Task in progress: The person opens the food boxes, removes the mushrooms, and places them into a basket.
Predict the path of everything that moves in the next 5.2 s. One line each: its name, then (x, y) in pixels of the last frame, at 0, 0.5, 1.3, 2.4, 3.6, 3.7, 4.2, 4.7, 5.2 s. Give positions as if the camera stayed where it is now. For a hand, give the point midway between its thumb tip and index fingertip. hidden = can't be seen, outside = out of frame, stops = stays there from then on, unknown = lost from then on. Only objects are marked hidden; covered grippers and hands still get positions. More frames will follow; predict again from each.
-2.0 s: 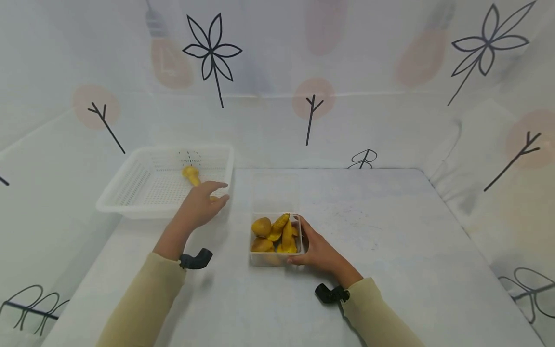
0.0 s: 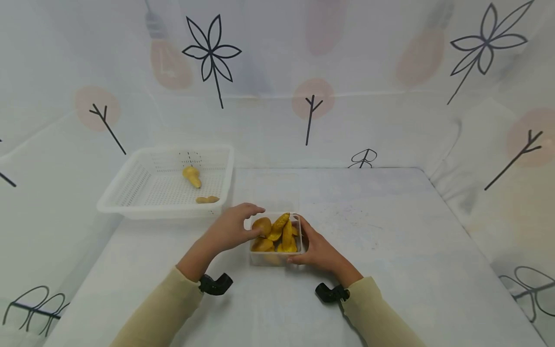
yellow mushroom with round cap: (263, 227) (263, 227) (264, 230) (264, 228) (254, 215) (253, 214) (245, 206) (230, 200) (217, 194)
left hand: (272, 223) (278, 226) (276, 235) (273, 233) (266, 219) (265, 217) (255, 208) (240, 198) (224, 189)

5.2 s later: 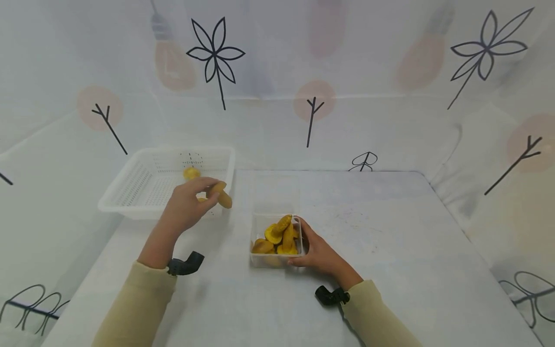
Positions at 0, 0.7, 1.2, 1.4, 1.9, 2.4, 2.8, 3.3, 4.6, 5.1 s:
yellow mushroom with round cap: (220, 195) (205, 187) (198, 187) (197, 189) (191, 192) (189, 194) (200, 195) stops
left hand: (227, 190) (204, 178) (197, 179) (195, 179) (193, 181) (192, 184) (191, 186) (199, 185) (228, 195) (237, 198)

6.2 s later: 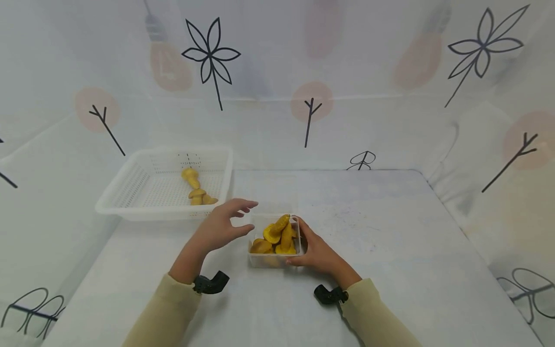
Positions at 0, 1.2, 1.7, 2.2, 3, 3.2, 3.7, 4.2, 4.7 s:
yellow mushroom with tapered stem: (277, 228) (277, 228) (277, 228) (280, 227) (281, 227) (280, 225) (278, 222) (271, 217) (249, 203)
left hand: (264, 216) (284, 223) (288, 224) (292, 225) (292, 224) (292, 221) (289, 216) (280, 209) (256, 194)

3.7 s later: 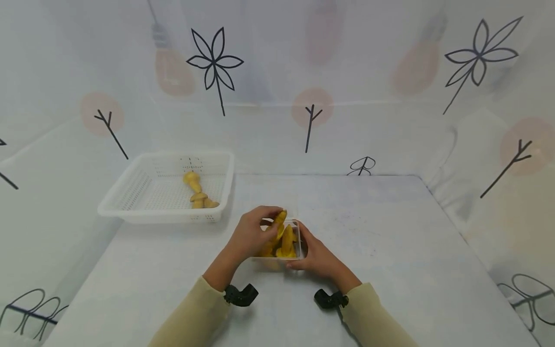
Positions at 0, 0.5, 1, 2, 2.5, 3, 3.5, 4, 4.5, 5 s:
yellow mushroom with tapered stem: (278, 225) (272, 220) (250, 206) (212, 186) (198, 186) (186, 188) (181, 193) (178, 195) (167, 197) (153, 200)
left hand: (289, 219) (281, 212) (257, 198) (217, 178) (203, 176) (190, 178) (187, 183) (183, 186) (187, 187) (204, 190)

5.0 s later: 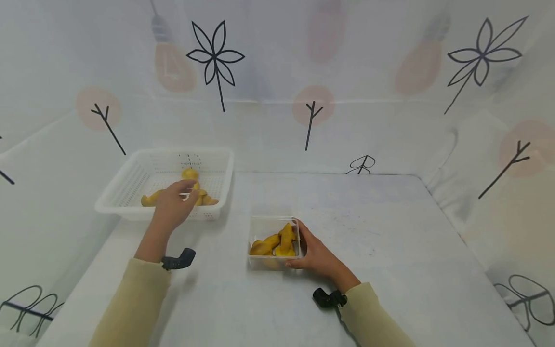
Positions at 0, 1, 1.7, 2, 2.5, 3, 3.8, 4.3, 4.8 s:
left hand: (203, 187) (239, 201) (259, 219) (266, 225) (273, 232) (278, 238) (277, 250) stops

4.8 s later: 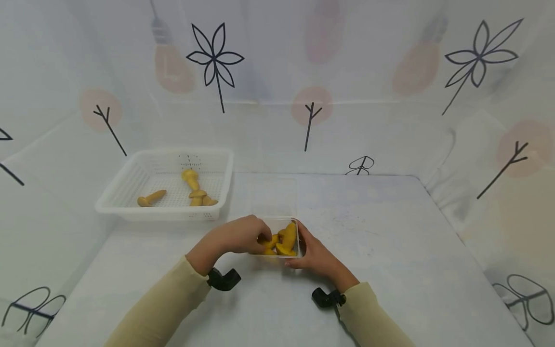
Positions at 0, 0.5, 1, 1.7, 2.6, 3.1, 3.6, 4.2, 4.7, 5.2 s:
yellow mushroom with long thick stem: (269, 250) (266, 244) (263, 232) (244, 205) (212, 187) (203, 188) (196, 192) (185, 200) stops
left hand: (275, 249) (274, 238) (265, 225) (245, 201) (212, 184) (202, 185) (195, 188) (196, 189) (214, 193) (236, 202)

